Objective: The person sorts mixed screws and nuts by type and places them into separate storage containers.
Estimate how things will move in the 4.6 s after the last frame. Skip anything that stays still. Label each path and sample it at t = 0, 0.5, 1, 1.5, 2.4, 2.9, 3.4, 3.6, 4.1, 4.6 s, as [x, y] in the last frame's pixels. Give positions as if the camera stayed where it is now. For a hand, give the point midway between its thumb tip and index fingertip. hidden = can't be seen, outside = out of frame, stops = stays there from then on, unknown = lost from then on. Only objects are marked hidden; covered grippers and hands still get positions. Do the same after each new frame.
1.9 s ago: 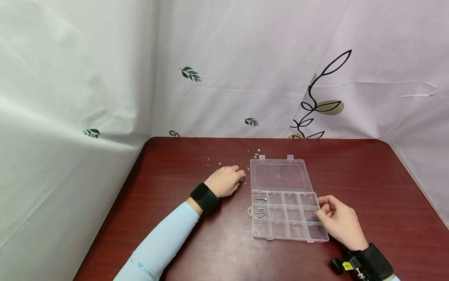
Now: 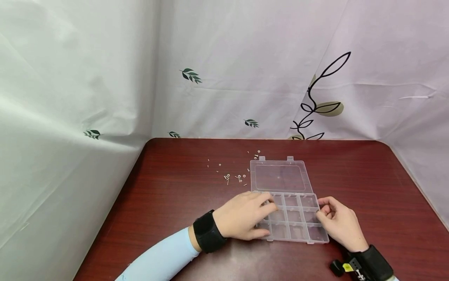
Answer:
medium silver screw: [255, 156] [255, 156] hidden hidden [255, 153] [251, 155] [261, 186] [266, 203] [270, 228] [269, 231]
left hand: [275, 223] [266, 187] [259, 162] [260, 155] [256, 154] [252, 155] [261, 185] [265, 203] [267, 227] [274, 222]

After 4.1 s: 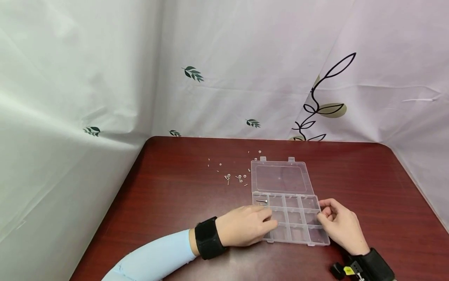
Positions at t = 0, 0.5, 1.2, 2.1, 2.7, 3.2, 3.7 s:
medium silver screw: [249, 170] [249, 170] hidden [250, 169] [251, 170] [265, 197] [273, 227]
left hand: [267, 229] [275, 224] [257, 174] [254, 167] [252, 171] [264, 197] [270, 229]

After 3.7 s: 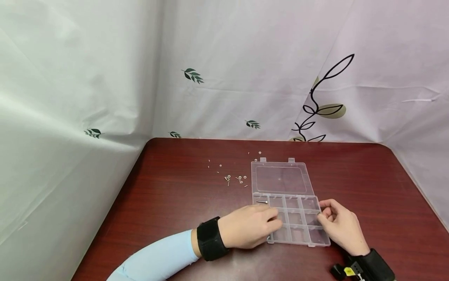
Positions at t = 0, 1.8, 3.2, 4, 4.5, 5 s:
medium silver screw: [226, 179] [226, 178] [237, 186] [265, 223] [265, 231] [260, 227]
left hand: [270, 230] [227, 179] [237, 187] [262, 222] [270, 235] [254, 201]

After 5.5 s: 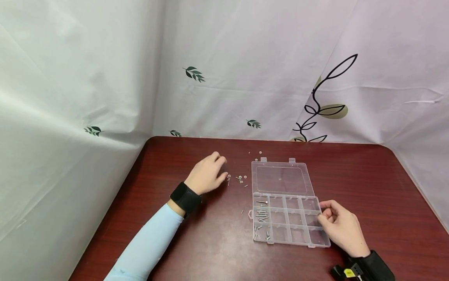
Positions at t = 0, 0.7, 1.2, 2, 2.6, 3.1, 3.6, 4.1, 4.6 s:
tiny silver screw: hidden hidden [211, 159] [210, 158] [244, 173] [275, 200] [280, 209] hidden hidden
left hand: [226, 168] [210, 158] [208, 158] [209, 159] [240, 173] [271, 202] [284, 212] [257, 179] [217, 162]

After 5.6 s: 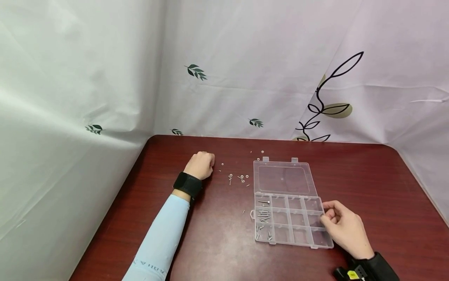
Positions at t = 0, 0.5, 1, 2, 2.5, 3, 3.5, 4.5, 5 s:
tiny silver screw: [211, 165] [235, 169] [272, 200] hidden hidden hidden hidden hidden hidden
tiny silver screw: [220, 170] [220, 170] [220, 170] [220, 170] [220, 170] [221, 170] [222, 170] [237, 173] [273, 200]
left hand: [210, 166] [234, 169] [273, 203] [286, 206] [249, 174] [224, 169] [219, 170] [233, 175] [269, 202]

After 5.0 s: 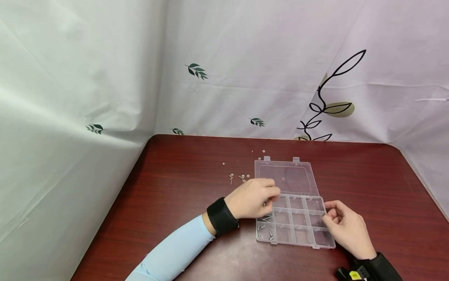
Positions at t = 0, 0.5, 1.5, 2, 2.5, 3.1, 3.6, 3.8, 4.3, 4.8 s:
tiny silver screw: [274, 200] [282, 212] hidden hidden hidden hidden hidden hidden hidden hidden
tiny silver screw: [252, 151] [252, 151] hidden hidden [254, 150] [253, 151] [253, 155] [261, 165] [284, 204] [287, 211]
left hand: [271, 202] [286, 214] [263, 166] [254, 152] [256, 151] [251, 153] [250, 156] [259, 167] [282, 205] [285, 211]

